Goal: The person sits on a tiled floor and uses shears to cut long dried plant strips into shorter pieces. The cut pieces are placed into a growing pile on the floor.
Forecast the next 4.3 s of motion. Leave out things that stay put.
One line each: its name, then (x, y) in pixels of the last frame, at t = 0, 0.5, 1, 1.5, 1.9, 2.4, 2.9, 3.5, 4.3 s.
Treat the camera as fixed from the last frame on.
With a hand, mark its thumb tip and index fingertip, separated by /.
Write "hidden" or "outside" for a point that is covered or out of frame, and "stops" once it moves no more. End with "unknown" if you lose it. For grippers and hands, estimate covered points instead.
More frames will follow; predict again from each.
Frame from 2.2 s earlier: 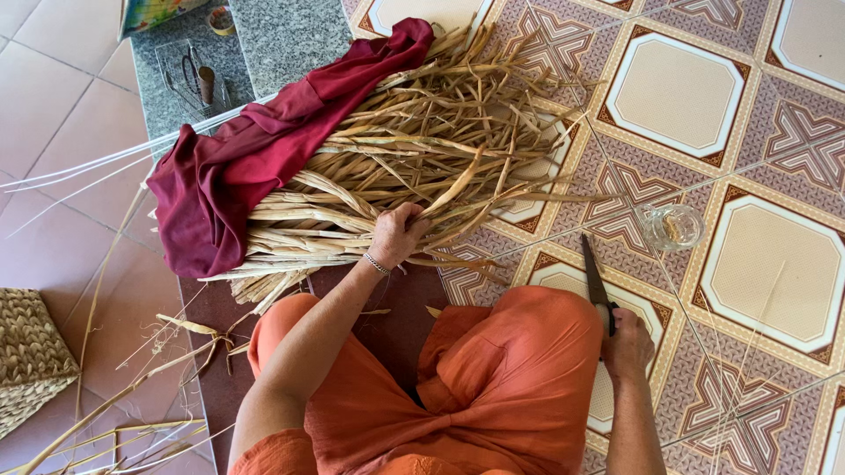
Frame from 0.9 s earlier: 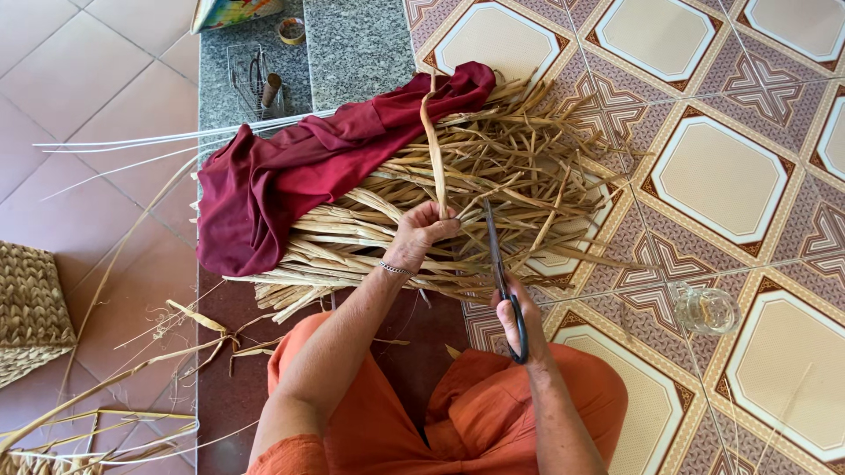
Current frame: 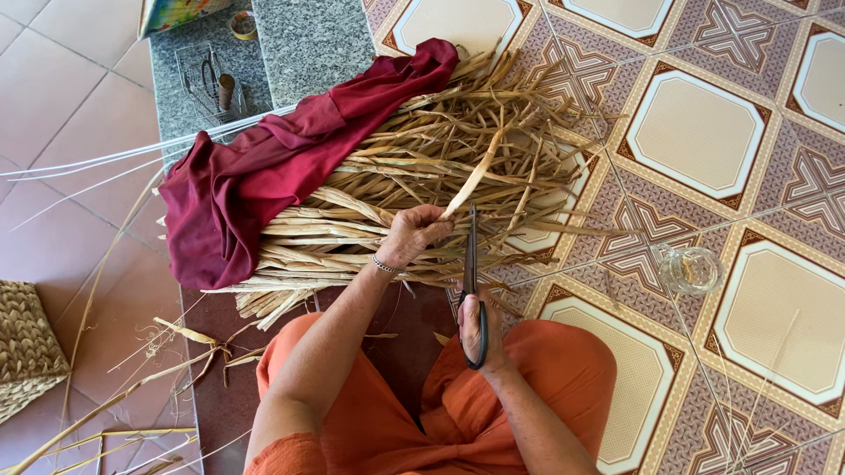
black-handled shears: (471, 288) (471, 289) (474, 283) (528, 262) (528, 261) (573, 266) (547, 270) (507, 276) (516, 271)
wide pale dried plant strip: (469, 185) (469, 185) (472, 190) (470, 205) (477, 224) hidden hidden hidden hidden
small bunch of dried plant strips: hidden hidden hidden hidden hidden (426, 234) (437, 193) (437, 187) (443, 199)
left hand: (449, 228)/(452, 219) (448, 230)/(450, 222) (448, 231)/(450, 225) (444, 229)/(453, 223) (449, 241)/(454, 234) (445, 291)/(440, 247) (432, 223)/(433, 228) (432, 222)/(429, 218) (430, 220)/(433, 220)
right hand: (472, 297)/(460, 290) (472, 295)/(457, 292) (476, 289)/(462, 283) (549, 281)/(513, 249) (538, 281)/(514, 251) (592, 277)/(555, 255) (548, 291)/(534, 258) (507, 293)/(498, 262) (525, 286)/(507, 258)

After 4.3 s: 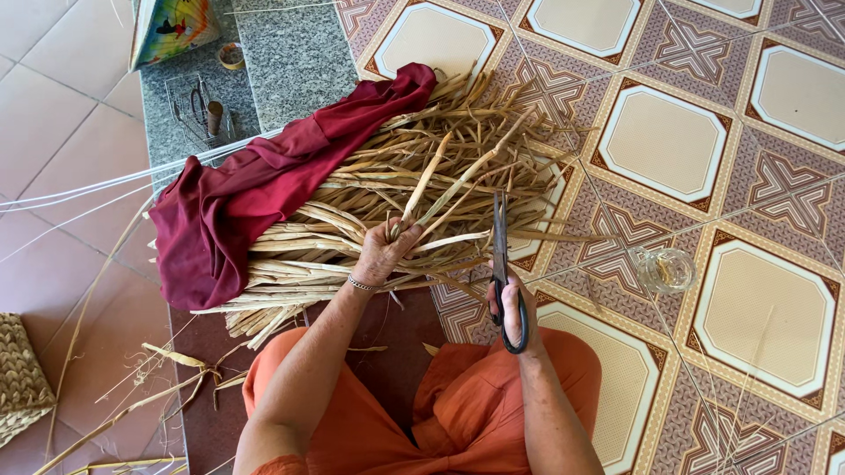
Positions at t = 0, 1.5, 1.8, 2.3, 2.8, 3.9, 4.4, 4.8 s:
black-handled shears: (502, 274) (558, 269) (599, 278) (549, 276) (504, 286) (528, 281) (492, 294) (486, 297)
small bunch of dried plant strips: (428, 208) (443, 248) hidden hidden hidden hidden hidden hidden
curved dried plant strip: hidden hidden hidden (428, 250) (458, 215) hidden hidden hidden
thin dried plant strip: hidden hidden hidden hidden hidden (427, 254) (456, 238) (452, 256)
left hand: (417, 229)/(420, 229) (437, 271)/(435, 259) (440, 316)/(429, 316) (447, 275)/(437, 261) (438, 247)/(438, 243) (428, 277)/(428, 268) (442, 255)/(441, 250) (444, 270)/(446, 260)
right hand: (511, 287)/(493, 263) (572, 280)/(541, 261) (618, 289)/(582, 268) (563, 282)/(532, 269) (508, 296)/(503, 276) (535, 288)/(511, 279) (491, 300)/(493, 282) (484, 298)/(487, 310)

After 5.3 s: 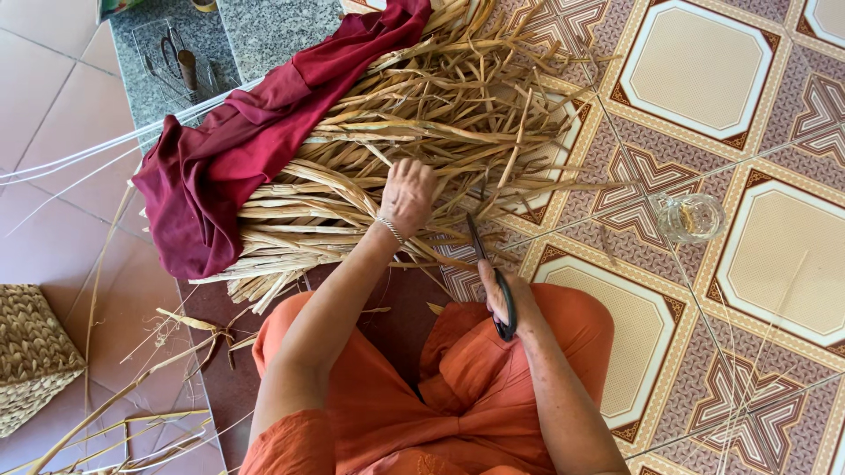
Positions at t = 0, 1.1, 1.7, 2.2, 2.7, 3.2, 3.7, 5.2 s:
black-handled shears: (488, 274) (492, 256) (476, 250) (422, 207) (470, 236) (467, 265) (449, 284) (443, 263)
narrow bent dried plant strip: (409, 165) (401, 170) (378, 164) (379, 171) (379, 169) hidden hidden hidden
left hand: (425, 192)/(428, 179) (420, 174)/(421, 173) (380, 137)/(377, 140) (387, 151)/(382, 144) (372, 172)/(371, 165) (385, 213)/(386, 200) (361, 197)/(367, 184) (404, 161)/(408, 158)
right hand: (484, 265)/(487, 294) (493, 262)/(477, 255) (474, 265)/(469, 249) (415, 215)/(420, 217) (471, 237)/(459, 241) (466, 267)/(454, 267) (437, 299)/(448, 286) (435, 286)/(450, 252)

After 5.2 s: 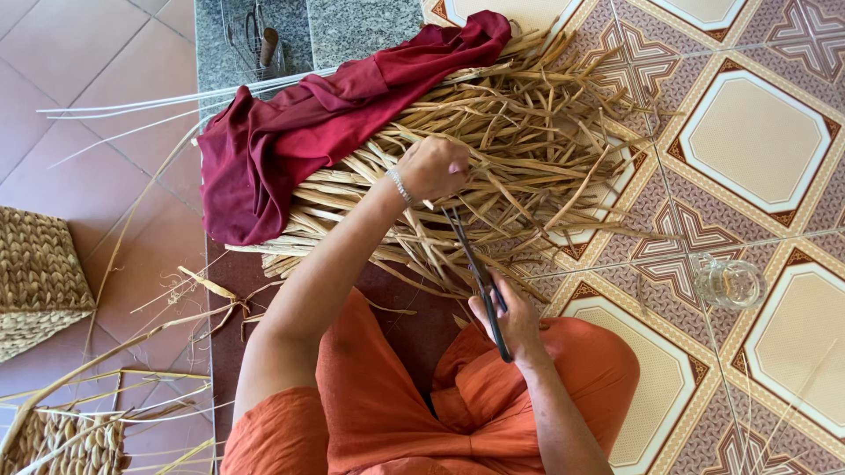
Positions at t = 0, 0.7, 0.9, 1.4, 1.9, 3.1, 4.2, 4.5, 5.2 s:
black-handled shears: (481, 280) (467, 249) (471, 250) (455, 230) (434, 229) (556, 283) (624, 266) (611, 265) (561, 268)
straight tan dried plant strip: hidden hidden hidden hidden hidden hidden hidden (507, 222) (508, 164)
left hand: (459, 173)/(464, 170) (472, 155)/(483, 150) (474, 152)/(476, 141) (481, 141)/(495, 140) (498, 141)/(499, 134) (509, 199)/(508, 195) (498, 236)/(503, 230) (522, 246)/(511, 223) (502, 217)/(500, 210)
right hand: (471, 301)/(488, 269) (455, 253)/(468, 259) (459, 265)/(473, 260) (438, 237)/(463, 213) (417, 216)/(433, 228) (569, 289)/(537, 277) (634, 269)/(605, 258) (621, 268)/(594, 257) (551, 283)/(559, 264)

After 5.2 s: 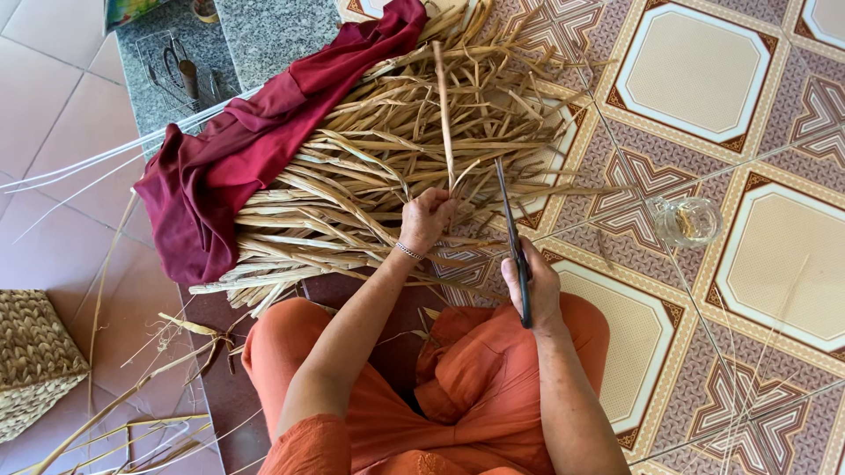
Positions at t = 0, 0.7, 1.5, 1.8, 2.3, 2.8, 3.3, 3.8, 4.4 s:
black-handled shears: (515, 244) (510, 246) (501, 252) (553, 239) (545, 235) (577, 240) (560, 236) (535, 239) (560, 242)
straight tan dried plant strip: (448, 148) (464, 210) hidden hidden hidden hidden hidden hidden hidden
long pale dried plant strip: hidden hidden hidden (331, 268) (339, 270) (329, 282) (259, 301) stops
left hand: (452, 202)/(450, 195) (450, 226)/(448, 221) (466, 221)/(465, 213) (483, 208)/(474, 198) (486, 203)/(486, 197) (488, 240)/(489, 229) (457, 182)/(458, 166) (463, 178)/(461, 169) (428, 181)/(436, 175)
right hand: (505, 261)/(515, 239) (499, 260)/(511, 237) (491, 258)/(500, 260) (554, 239)/(534, 236) (552, 236)/(531, 237) (590, 239)/(554, 231) (572, 235)/(539, 231) (556, 236)/(518, 234) (579, 254)/(543, 230)

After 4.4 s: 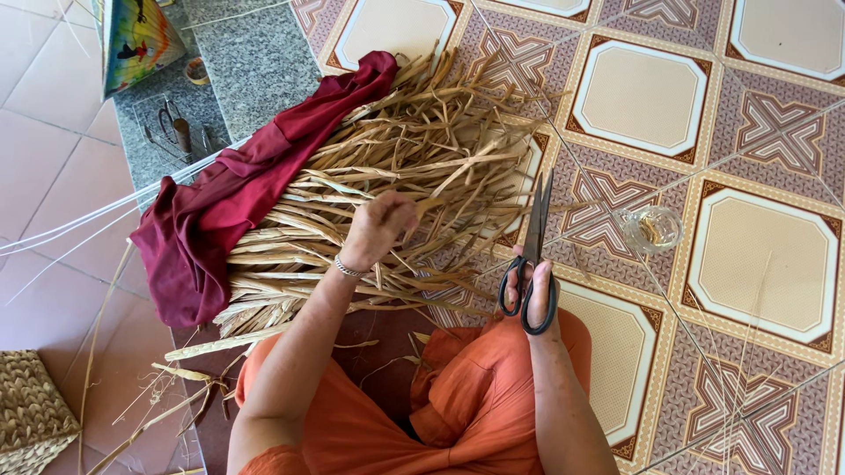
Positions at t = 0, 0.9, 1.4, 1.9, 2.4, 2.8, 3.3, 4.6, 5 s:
black-handled shears: (533, 256) (452, 289) (462, 251) (509, 253) (543, 248) (531, 251) (483, 245) (448, 270) (442, 261)
flat tan dried plant strip: (425, 201) (345, 198) (382, 215) (425, 228) hidden hidden hidden hidden hidden
thick cream dried plant strip: hidden hidden hidden hidden (433, 174) (453, 167) (432, 167) hidden hidden
left hand: (409, 208)/(415, 202) (308, 214)/(319, 203) (343, 227)/(354, 219) (404, 240)/(415, 234) (434, 203)/(431, 183) (425, 184)/(425, 179) (409, 194)/(413, 198) (369, 218)/(369, 201) (396, 218)/(390, 216)
right hand: (551, 264)/(517, 248) (479, 299)/(439, 278) (484, 266)/(450, 238) (518, 262)/(494, 243) (557, 257)/(528, 240) (543, 255)/(515, 245) (500, 249)/(474, 236) (451, 267)/(439, 276) (443, 259)/(432, 260)

